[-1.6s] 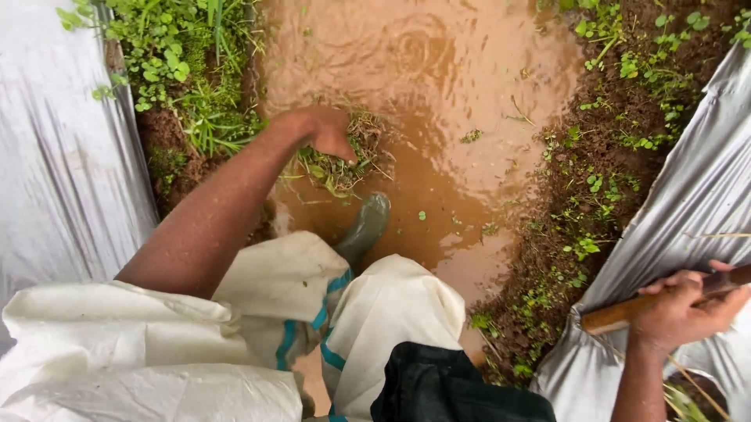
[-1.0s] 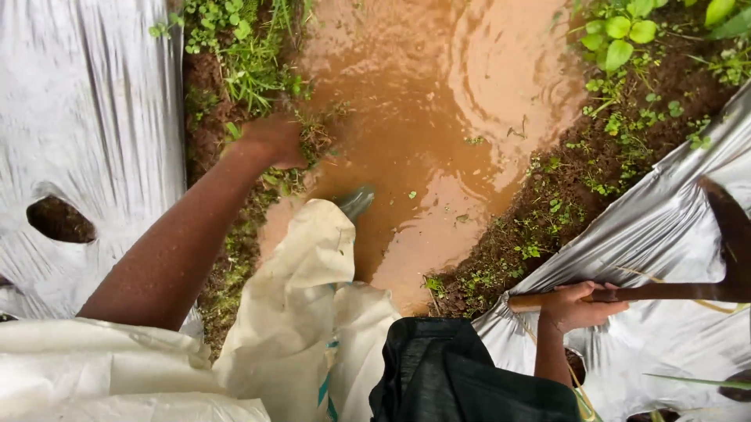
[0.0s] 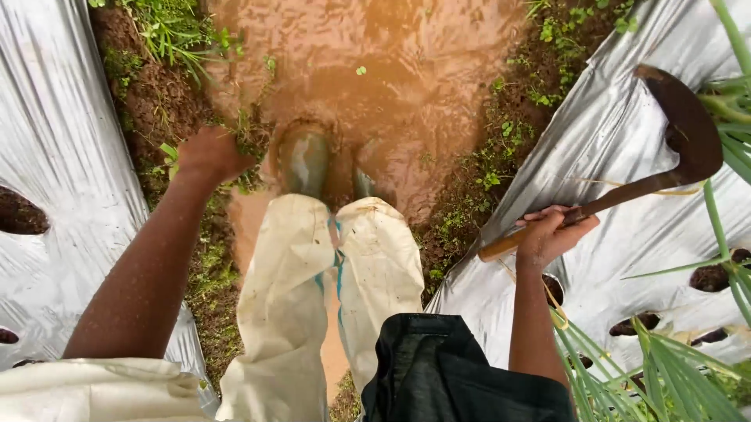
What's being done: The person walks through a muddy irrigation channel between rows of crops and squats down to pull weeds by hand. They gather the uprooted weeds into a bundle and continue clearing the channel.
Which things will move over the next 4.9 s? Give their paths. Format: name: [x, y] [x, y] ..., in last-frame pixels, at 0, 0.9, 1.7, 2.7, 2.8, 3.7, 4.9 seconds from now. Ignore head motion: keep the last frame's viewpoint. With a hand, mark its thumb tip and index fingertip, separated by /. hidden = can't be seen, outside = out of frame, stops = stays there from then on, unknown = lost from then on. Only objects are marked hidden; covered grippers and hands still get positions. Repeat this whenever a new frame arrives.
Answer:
sickle with wooden handle: [616, 197] [546, 173] [536, 161] [434, 102] [410, 89] [336, 94] [362, 97]
left hand: [256, 160]/[228, 163] [261, 176]/[236, 129] [287, 3]/outside [263, 43]/[262, 46] [259, 65]/[260, 72] [228, 70]/[226, 72] [281, 125]/[269, 98]
right hand: [560, 211]/[572, 207] [522, 206]/[534, 201] [507, 200]/[510, 199] [427, 140]/[429, 128] [406, 124]/[406, 110] [333, 120]/[337, 118] [370, 132]/[370, 120]

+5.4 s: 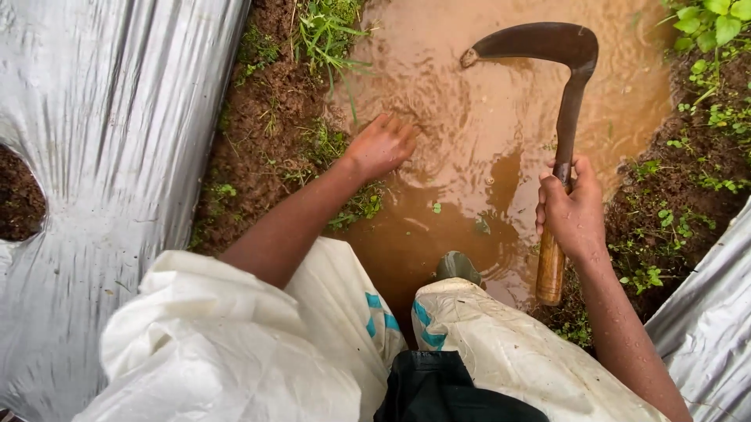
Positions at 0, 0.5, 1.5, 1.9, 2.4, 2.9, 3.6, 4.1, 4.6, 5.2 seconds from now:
sickle with wooden handle: [567, 135] [527, 147] [520, 154] [529, 151] [527, 146] [526, 146] [535, 183] [522, 224] [508, 217] [452, 105]
bundle of uprooted weeds: [350, 193] [331, 203] [331, 198] [341, 182] [227, 76] outside outside stops
left hand: [404, 144]/[405, 144] [342, 164]/[349, 165] [335, 171]/[356, 176] [348, 169]/[343, 167] [243, 78]/[281, 24] [156, 11]/outside [202, 90]/[191, 36] [196, 89]/[191, 42] [194, 83]/[185, 38] [210, 72]/[195, 17]
right hand: [548, 173]/[549, 165] [519, 180]/[518, 172] [513, 189]/[513, 180] [518, 188]/[518, 179] [518, 178]/[520, 175] [517, 176]/[518, 177] [525, 197]/[538, 176] [561, 197]/[567, 179] [499, 207]/[517, 205] [432, 124]/[448, 135]

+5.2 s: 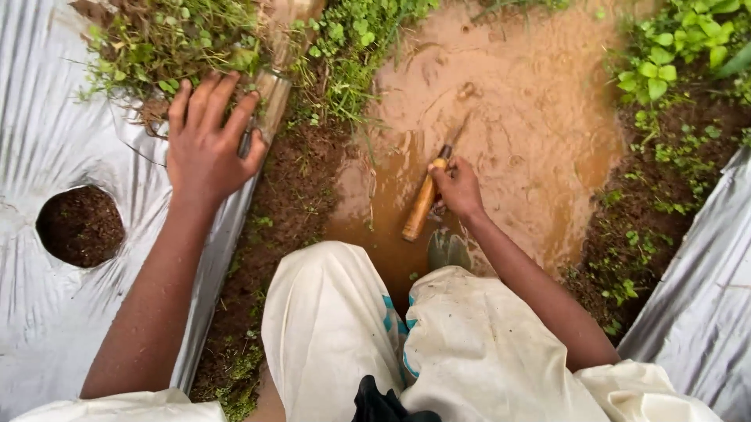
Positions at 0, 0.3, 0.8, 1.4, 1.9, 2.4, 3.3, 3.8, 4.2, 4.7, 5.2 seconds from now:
sickle with wooden handle: [447, 150] [419, 200] [416, 207] [361, 175] [298, 188] [310, 192] stops
handful of weeds: hidden hidden hidden hidden hidden hidden [353, 84] [361, 90] [185, 22] [180, 20] [197, 62]
left hand: [259, 130]/[252, 91] [260, 134]/[252, 95] [257, 131]/[252, 98] [215, 135]/[195, 95] [189, 141]/[169, 100] [200, 143]/[169, 98] stops
right hand: [431, 165]/[445, 174] [470, 168]/[475, 163] [431, 200]/[418, 185] [358, 192]/[359, 163] [299, 179]/[297, 179] [345, 110]/[352, 69] [352, 93]/[358, 114] [360, 79]/[376, 105] [184, 26]/[192, 26] [186, 59]/[192, 17] [203, 65]/[206, 38]

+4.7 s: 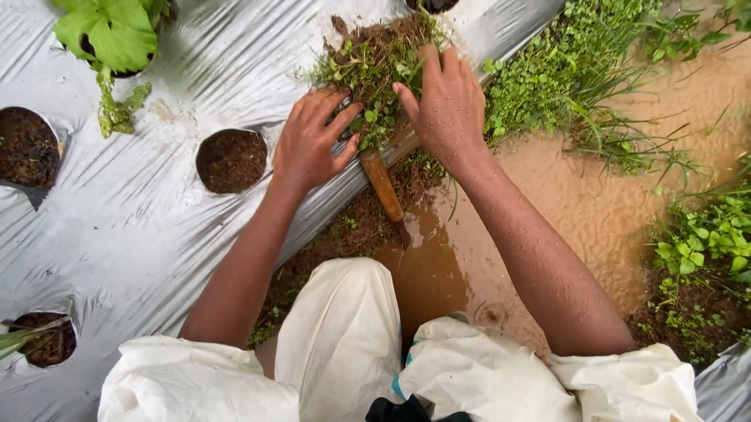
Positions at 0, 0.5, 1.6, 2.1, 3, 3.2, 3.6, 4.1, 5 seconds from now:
handful of weeds: [413, 61] [420, 94] hidden hidden hidden hidden hidden hidden hidden
handful of weeds: hidden hidden [475, 113] [512, 110] [426, 72] [396, 58] [418, 49] hidden hidden
left hand: [358, 138]/[359, 104] [358, 137]/[359, 102] [355, 133]/[360, 103] [353, 132]/[358, 101] [355, 133]/[357, 103] [356, 135]/[354, 103] [355, 128]/[356, 100] [351, 125]/[358, 104] [347, 129]/[344, 119]
right hand: [397, 84]/[422, 63] [427, 99]/[433, 83] [469, 118]/[476, 113] [513, 119]/[506, 110] [385, 76]/[401, 69] [407, 79]/[400, 74] [399, 72]/[410, 60] [492, 139]/[489, 153] [499, 108]/[538, 84]

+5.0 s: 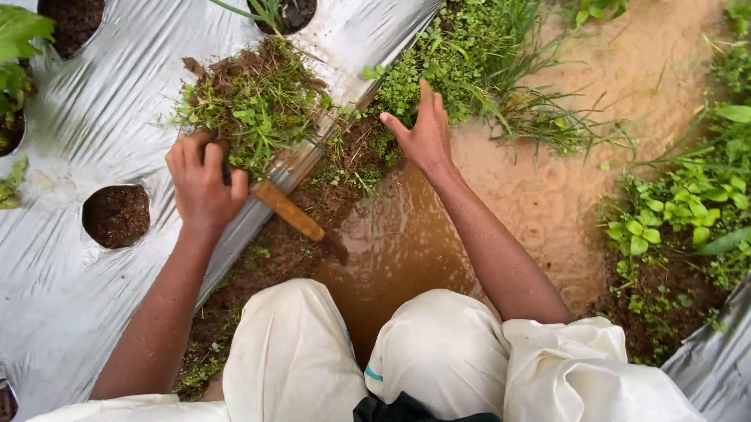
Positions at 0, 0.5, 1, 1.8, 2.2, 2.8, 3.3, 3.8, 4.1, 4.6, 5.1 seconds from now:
handful of weeds: [405, 88] [399, 85] [410, 99] [345, 69] [282, 83] [295, 85] hidden hidden hidden hidden hidden
handful of leafy weeds: hidden hidden hidden hidden hidden hidden [389, 73] [388, 69] [411, 79] [406, 93] [385, 97]
right hand: [384, 117]/[424, 83] [399, 99]/[398, 82] [408, 115]/[404, 103] [336, 69]/[332, 66] [287, 92]/[286, 75] [297, 92]/[285, 88] [396, 69]/[410, 46] [404, 83]/[397, 82] [414, 88]/[411, 90] [404, 109]/[416, 95] [398, 109]/[395, 91]

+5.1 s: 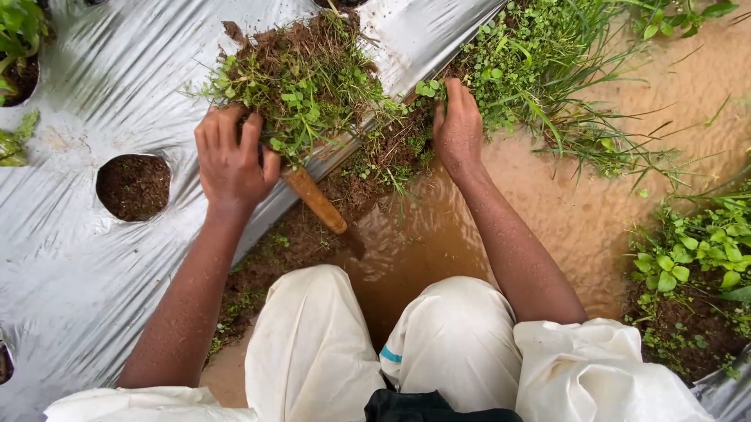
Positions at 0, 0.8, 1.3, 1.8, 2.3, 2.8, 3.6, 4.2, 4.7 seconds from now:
handful of leafy weeds: [432, 90] [482, 88] [312, 52] [305, 77] stops
small muddy weed tuft: hidden hidden hidden hidden [443, 96] [426, 96] [426, 106] [347, 68] hidden
right hand: [443, 105]/[444, 86] [478, 105]/[472, 86] [330, 66]/[310, 6] [342, 87]/[339, 35] [425, 123]/[446, 91] [425, 108]/[425, 104] [430, 112]/[424, 118] [348, 75]/[338, 70] [423, 83]/[406, 61]

